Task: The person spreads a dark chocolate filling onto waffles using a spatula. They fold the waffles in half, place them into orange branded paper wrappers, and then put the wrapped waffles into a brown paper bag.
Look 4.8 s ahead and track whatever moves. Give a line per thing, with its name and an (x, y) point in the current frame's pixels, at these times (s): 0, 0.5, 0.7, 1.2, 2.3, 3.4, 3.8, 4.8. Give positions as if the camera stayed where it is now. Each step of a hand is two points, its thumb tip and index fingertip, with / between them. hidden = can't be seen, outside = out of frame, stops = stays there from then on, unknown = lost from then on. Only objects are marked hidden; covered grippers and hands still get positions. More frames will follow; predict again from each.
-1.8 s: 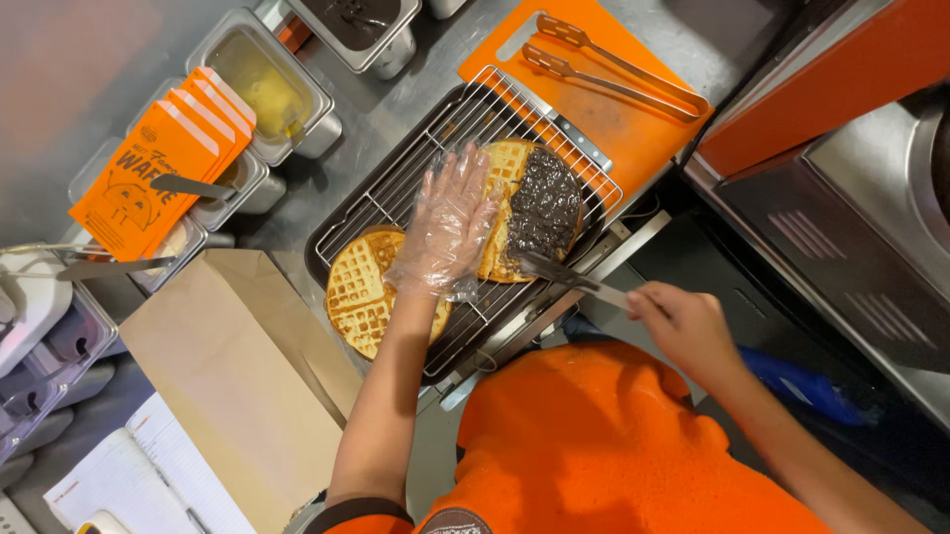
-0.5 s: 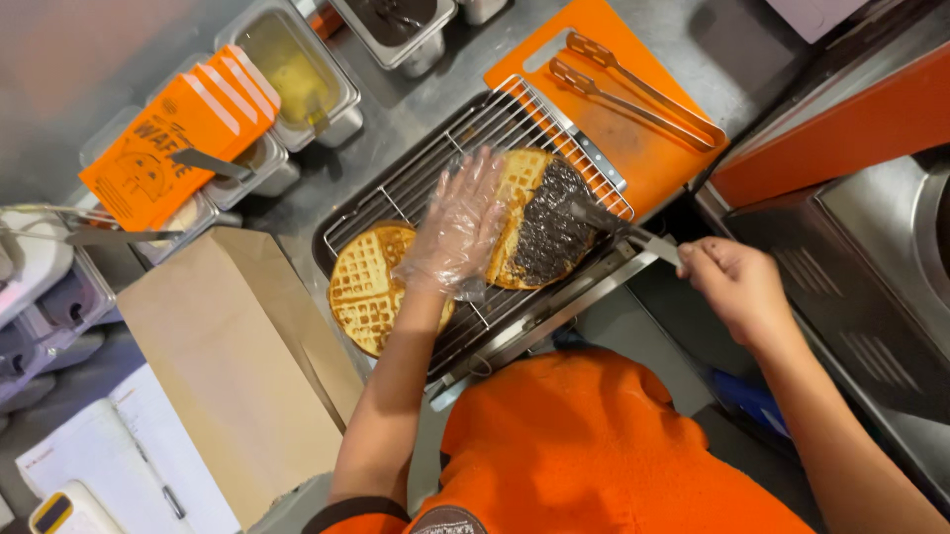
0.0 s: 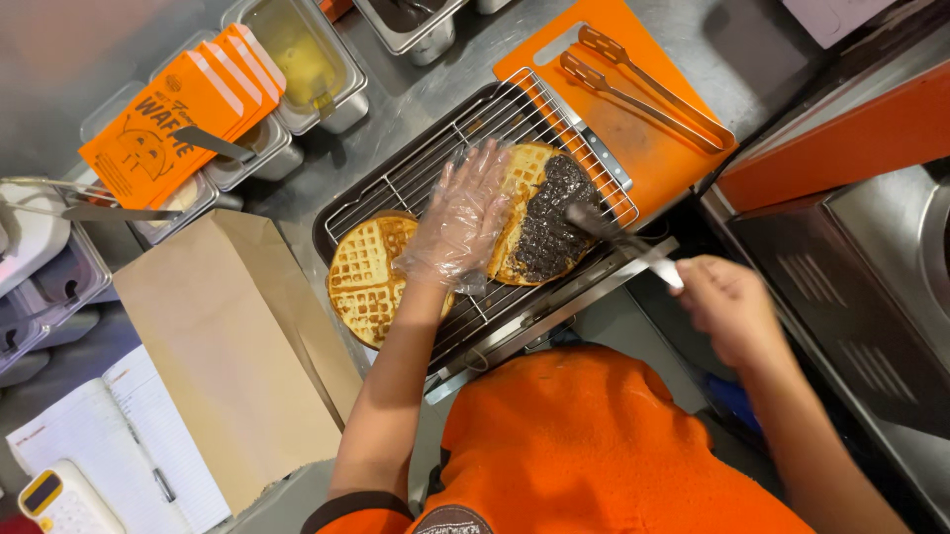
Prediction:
metal spreading spatula: (626, 242) (596, 288) (603, 281) (572, 286) outside (466, 19) outside (556, 284)
right hand: (682, 264)/(676, 288) (648, 314)/(643, 333) (659, 317)/(657, 317) (629, 325)/(618, 300) outside (480, 24)/(492, 44) (493, 9)/(489, 33) (617, 326)/(599, 297)

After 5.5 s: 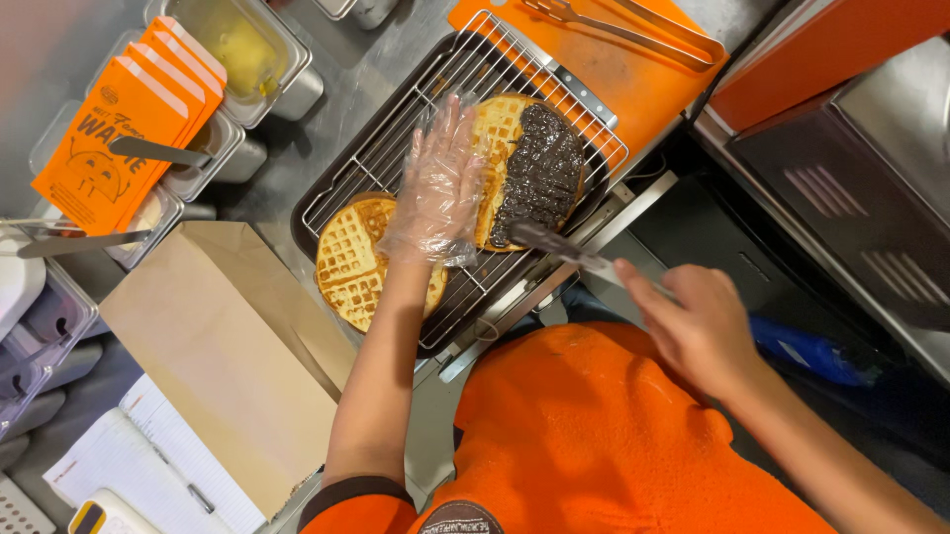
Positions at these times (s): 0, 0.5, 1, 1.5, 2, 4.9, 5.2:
metal spreading spatula: (574, 255) (601, 257) (587, 217) (658, 214) (649, 212) hidden hidden
round golden waffle: (508, 172) (508, 172) (508, 172) (508, 172) (508, 177) (439, 96) (412, 97)
metal tongs: (626, 25) (626, 25) (626, 25) (626, 25) (626, 25) (626, 25) outside
left hand: (476, 155)/(469, 104) (475, 156)/(466, 103) (477, 152)/(466, 100) (476, 162)/(430, 129) (487, 167)/(460, 130) (450, 85)/(447, 46) (447, 89)/(418, 37)
right hand: (646, 303)/(615, 267) (663, 307)/(633, 267) (643, 271)/(620, 233) (699, 278)/(682, 242) (695, 271)/(677, 238) unknown

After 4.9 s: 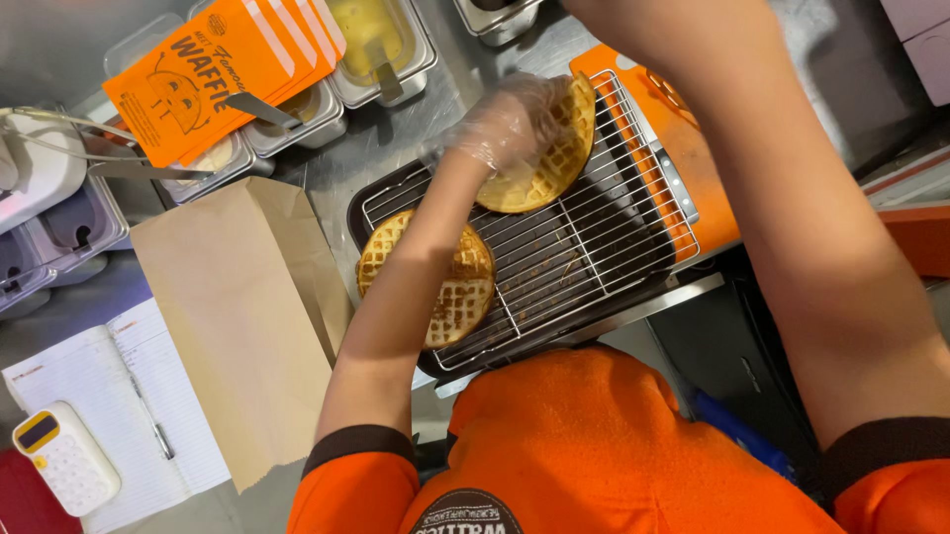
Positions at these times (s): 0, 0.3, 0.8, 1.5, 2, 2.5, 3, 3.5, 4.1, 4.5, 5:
round golden waffle: (546, 153) (539, 157) (512, 169) stops
round waffle with darker quarter: (426, 277) (426, 277) (416, 276) (576, 189) (552, 275) (628, 206) (541, 260) (628, 169) (755, 137) (468, 292) (433, 286)
metal tongs: (668, 92) (706, 103) (673, 130) (655, 174) (620, 263) (700, 208) (600, 265) (691, 168) (747, 146) (567, 260) (573, 284)
left hand: (545, 133)/(555, 94) (547, 140)/(539, 83) (424, 250)/(410, 201) (433, 296)/(415, 278) (352, 255)/(349, 245) (404, 249)/(391, 204) (488, 231)/(494, 206) (455, 290)/(441, 245) (398, 274)/(388, 244) (423, 269)/(424, 259) (460, 266)/(420, 222)

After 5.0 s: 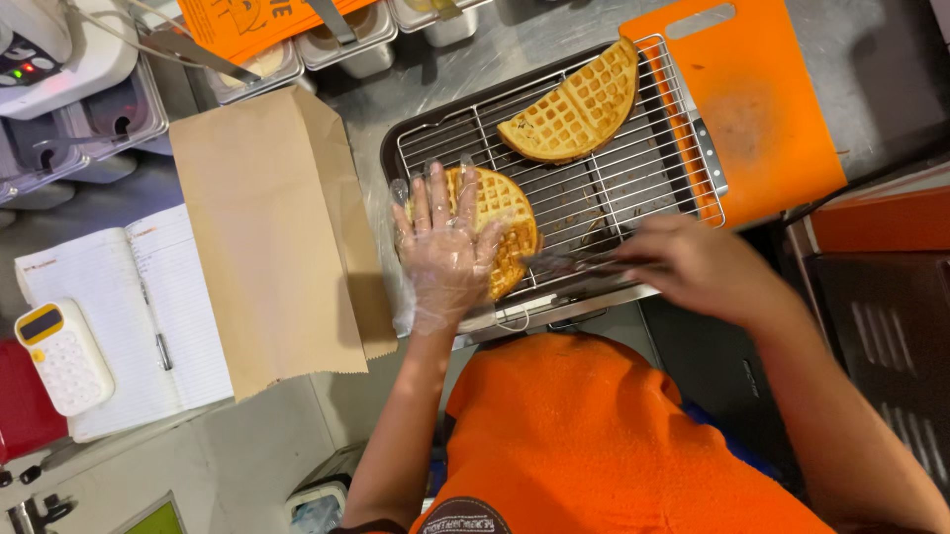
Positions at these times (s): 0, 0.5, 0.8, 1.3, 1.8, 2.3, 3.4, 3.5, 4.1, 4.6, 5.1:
round waffle with darker quarter: (471, 234) (472, 238) (473, 235) (479, 216) (463, 235) (469, 240) (478, 237) (482, 229) (478, 248) (523, 216) (529, 193)
metal tongs: (598, 264) (643, 225) (622, 254) (587, 267) (608, 263) (604, 254) (647, 238) (645, 239) (594, 239) (582, 224) (565, 219)
left hand: (500, 219)/(468, 166) (485, 214)/(436, 161) (448, 218)/(411, 192) (494, 174)/(447, 126) (495, 219)/(444, 169) (508, 221)/(486, 157) (461, 195)/(448, 149) (447, 201)/(427, 164) (444, 205)/(451, 194) (401, 182)/(475, 182) (460, 207)/(499, 180)
right hand: (628, 278)/(617, 257) (682, 246)/(676, 216) (666, 278)/(655, 245) (623, 275)/(609, 249) (651, 278)/(636, 248) (648, 256)/(629, 237) (675, 279)/(675, 248) (671, 276)/(673, 247) (618, 276)/(616, 243) (608, 251)/(606, 247) (586, 253)/(602, 226)

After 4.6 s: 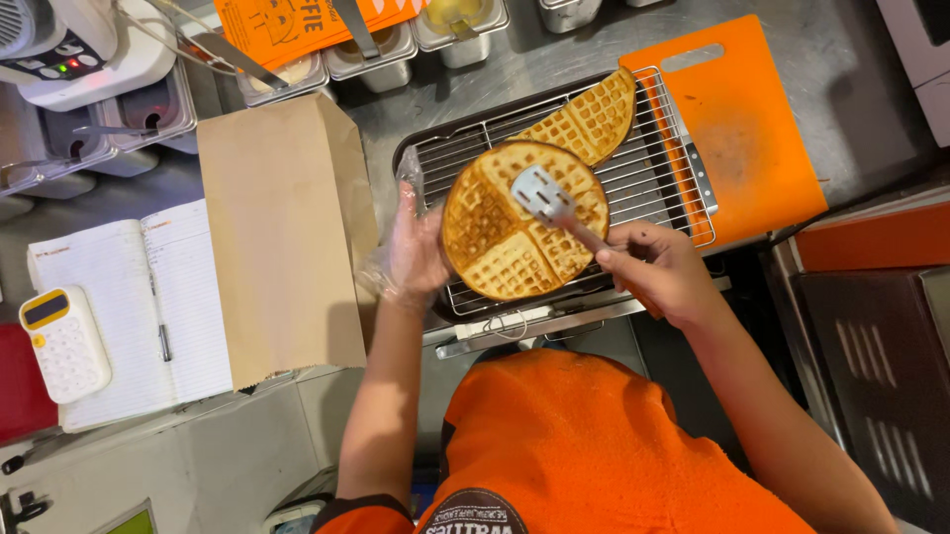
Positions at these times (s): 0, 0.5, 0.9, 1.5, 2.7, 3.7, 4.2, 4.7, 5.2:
metal spreading spatula: hidden hidden outside hidden outside outside outside (597, 160) (575, 310)
round waffle with darker quarter: (524, 220) (530, 199) (504, 225) (466, 184) outside outside outside (466, 118) (482, 265)
metal tongs: (579, 230) (560, 219) (725, 134) (741, 182) stops
left hand: (409, 182)/(480, 185) (462, 212)/(501, 188) (465, 215)/(498, 185) (429, 189)/(467, 165) outside outside outside (395, 136)/(456, 97) (397, 212)/(471, 206)
right hand: (604, 256)/(601, 253) (583, 255)/(598, 229) (723, 191)/(748, 164) outside outside outside outside (659, 215)/(651, 189) (632, 339)/(614, 320)

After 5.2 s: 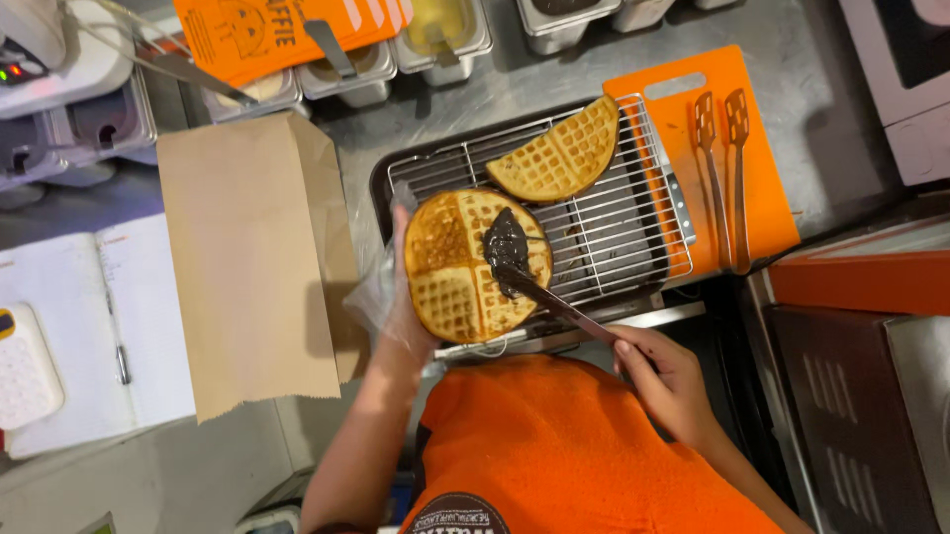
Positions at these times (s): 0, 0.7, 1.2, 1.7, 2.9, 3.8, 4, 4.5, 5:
metal spreading spatula: (567, 311) (549, 298) (537, 287) (522, 309) (557, 267) (545, 268) (521, 301) (514, 327) (535, 297)
left hand: (393, 207)/(467, 204) (447, 253)/(469, 212) (451, 241)/(469, 204) (458, 238)/(469, 197) (463, 232)/(473, 195) (459, 230)/(469, 195) (458, 229)/(468, 192) (461, 231)/(470, 190) (463, 347)/(450, 221)
right hand: (621, 342)/(605, 323) (597, 320)/(571, 298) (583, 334)/(564, 303) (574, 355)/(549, 320) (612, 304)/(585, 274) (585, 314)/(573, 281) (566, 343)/(550, 309) (568, 364)/(544, 332) (595, 336)/(563, 304)

